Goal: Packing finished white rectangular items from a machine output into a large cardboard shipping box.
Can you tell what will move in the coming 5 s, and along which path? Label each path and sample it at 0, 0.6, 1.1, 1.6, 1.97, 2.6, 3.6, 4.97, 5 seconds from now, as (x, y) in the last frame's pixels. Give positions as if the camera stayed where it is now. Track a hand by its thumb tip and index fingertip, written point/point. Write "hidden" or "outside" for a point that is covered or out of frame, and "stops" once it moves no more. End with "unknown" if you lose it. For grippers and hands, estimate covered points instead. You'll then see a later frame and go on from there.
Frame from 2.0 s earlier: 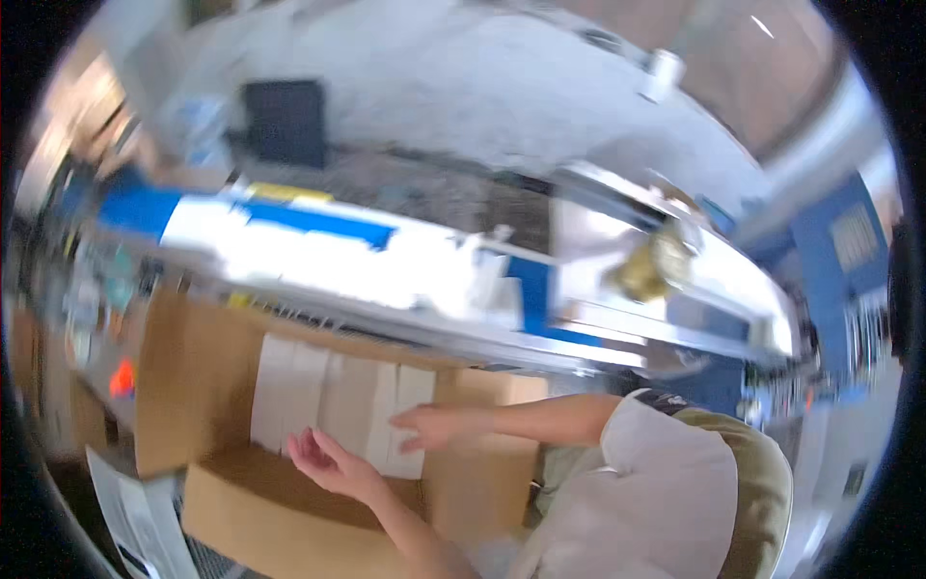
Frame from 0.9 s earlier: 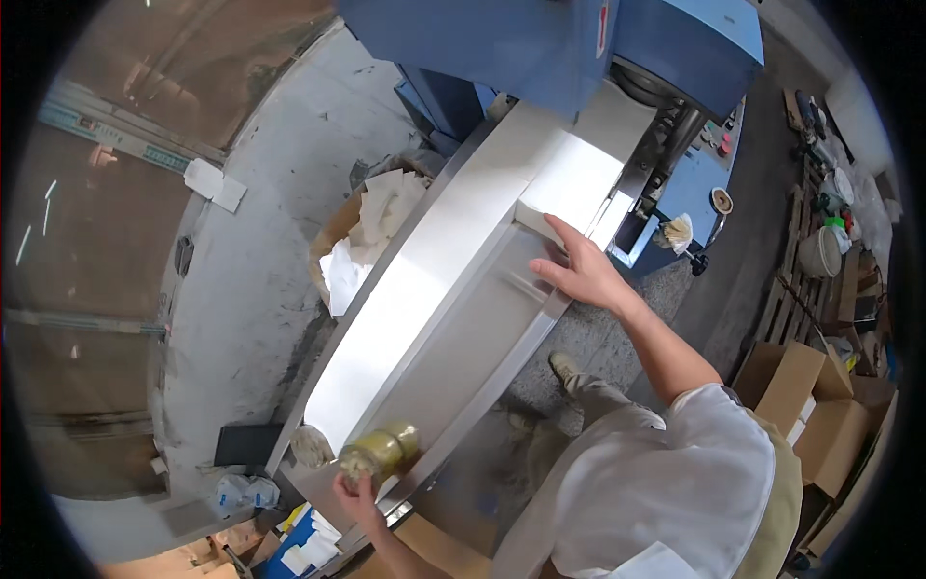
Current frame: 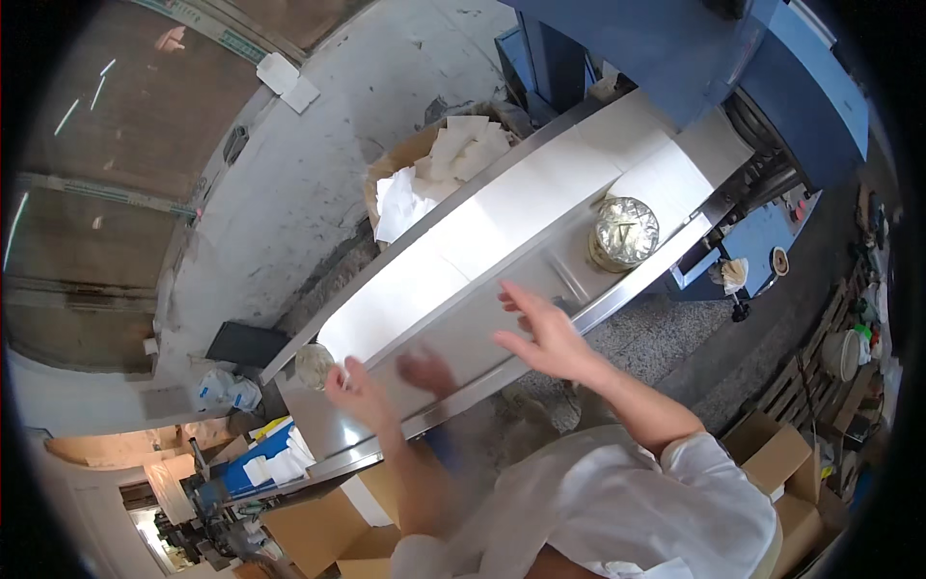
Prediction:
stack of white folded paper towels: (394, 305) (394, 305) (394, 305) (385, 310) (373, 321) (374, 332) (387, 315) (372, 510) (378, 510)
left hand: (347, 362)/(335, 364) (357, 370)/(335, 372) (423, 260)/(409, 261) (442, 255)/(435, 257) (425, 274)/(416, 275) (309, 380)/(303, 387) (350, 332)/(336, 336) (373, 534)/(382, 538) (378, 532)/(387, 536)
right hand: (503, 336)/(506, 288) (463, 320)/(466, 281) (474, 322)/(479, 293) (488, 330)/(494, 301) (451, 323)/(452, 295) (413, 311)/(432, 286) (401, 314)/(424, 251) (352, 506)/(337, 488) (357, 505)/(343, 486)

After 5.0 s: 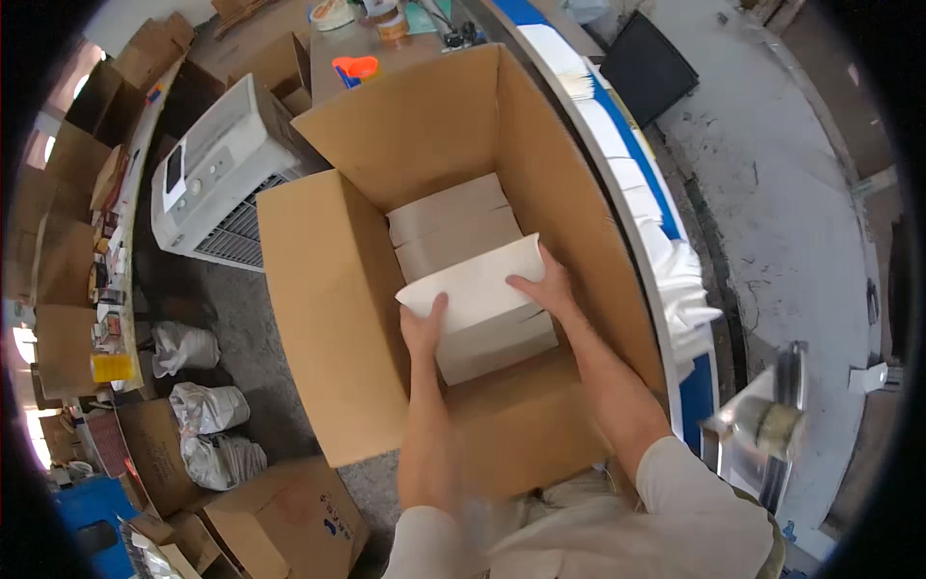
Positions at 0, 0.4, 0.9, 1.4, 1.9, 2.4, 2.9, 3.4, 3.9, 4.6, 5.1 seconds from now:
stack of white folded paper towels: (472, 282) (496, 279) (488, 275) (485, 271) hidden hidden hidden hidden hidden hidden hidden
stack of white folded paper towels: (726, 564) (726, 564) (726, 564) (726, 564) (726, 564) (726, 564) (730, 543) (727, 533) (727, 526) (735, 500) (734, 492)
left hand: (442, 296)/(420, 293) (476, 285)/(453, 288) (464, 285)/(429, 285) (457, 274)/(424, 273) (682, 420)/(688, 381) (758, 512)/(737, 498) (766, 514)/(760, 504) (760, 502)/(760, 488) (758, 516)/(762, 498) (766, 462)/(758, 446) (779, 438)/(774, 417)
right hand: (510, 280)/(535, 243) (521, 282)/(543, 257) (518, 275)/(544, 252) (509, 282)/(524, 264) (584, 444)/(579, 419) outside outside outside outside (753, 563)/(754, 564) (743, 553)/(743, 550)

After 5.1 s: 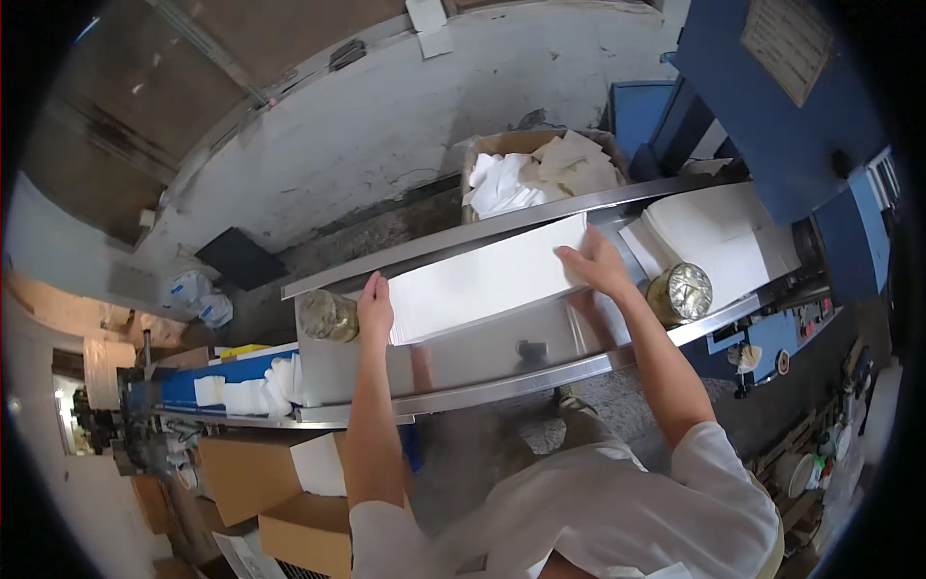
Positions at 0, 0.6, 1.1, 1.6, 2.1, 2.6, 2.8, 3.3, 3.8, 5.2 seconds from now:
stack of white folded paper towels: (486, 279) (490, 279) (478, 288) (298, 459) (306, 491) (374, 460) (373, 452) (367, 457) (379, 446) (378, 453)
left hand: (379, 279)/(374, 277) (447, 281)/(424, 283) (438, 307)/(399, 296) (300, 487)/(270, 495) (313, 511)/(310, 523) (372, 478)/(378, 492) (370, 468)/(373, 487) (371, 477)/(380, 493) (365, 484)/(377, 487) (386, 498)/(392, 485)
right hand: (559, 251)/(585, 224) (534, 269)/(567, 229) (522, 284)/(552, 227) (325, 436)/(301, 373) (302, 475)/(286, 441) (373, 439)/(368, 421) (377, 427)/(370, 408) (359, 437)/(354, 413) (382, 403)/(391, 393) (368, 415)/(383, 419)

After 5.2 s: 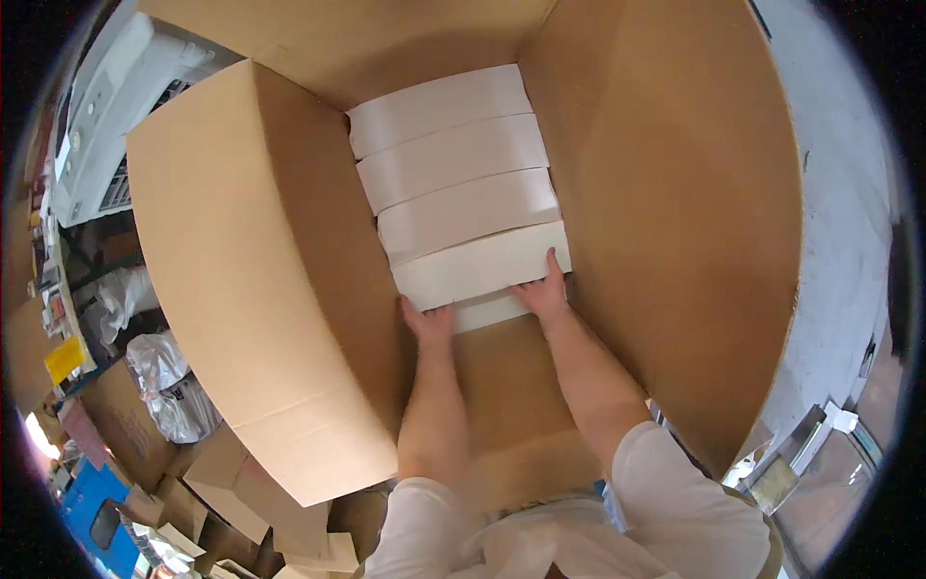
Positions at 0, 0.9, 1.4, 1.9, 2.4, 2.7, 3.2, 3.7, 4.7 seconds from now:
pale tape-wrapped cylindrical weight: (774, 483) (774, 483) (774, 483) (774, 483) (768, 479) (747, 502) (694, 558) (687, 560) (687, 560)
stack of white folded paper towels: (480, 265) (494, 262) (497, 280) (497, 280) hidden hidden hidden hidden hidden
left hand: (397, 295)/(417, 285) (425, 215)/(387, 207) (489, 312)/(490, 316) (746, 507)/(760, 474) (799, 444)/(810, 400) (759, 480)/(775, 447) (696, 554)/(696, 545) (725, 543)/(720, 529) (704, 291)/(726, 212)
right hand: (549, 247)/(528, 251) (543, 256)/(557, 260) (518, 294)/(518, 286) (685, 554)/(689, 533) (696, 537)/(697, 540) (701, 543)/(699, 545) outside/(700, 578) (695, 561)/(703, 547) (711, 506)/(730, 488)

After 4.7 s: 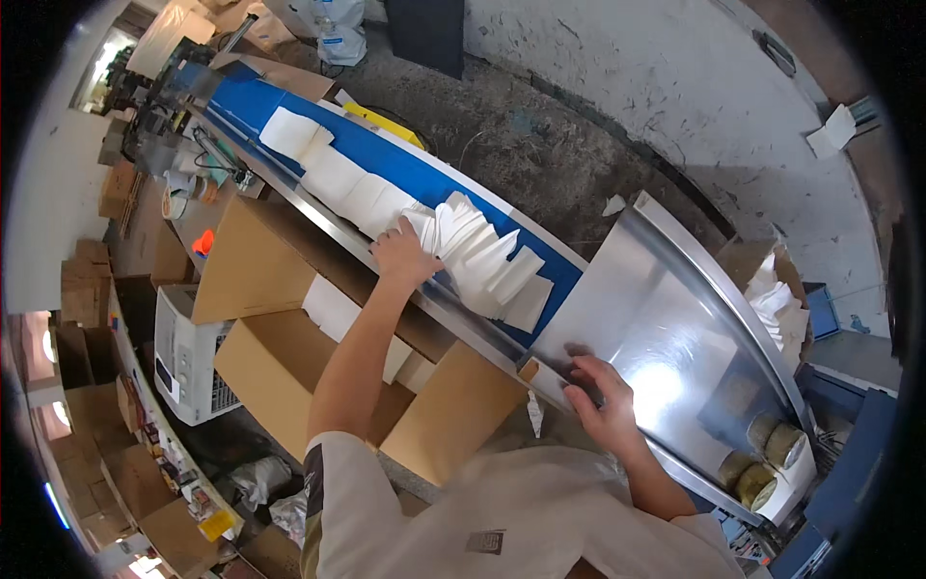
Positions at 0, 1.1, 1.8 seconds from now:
left hand: (437, 263)/(401, 223) (518, 296)/(507, 228) (514, 276)/(519, 244)

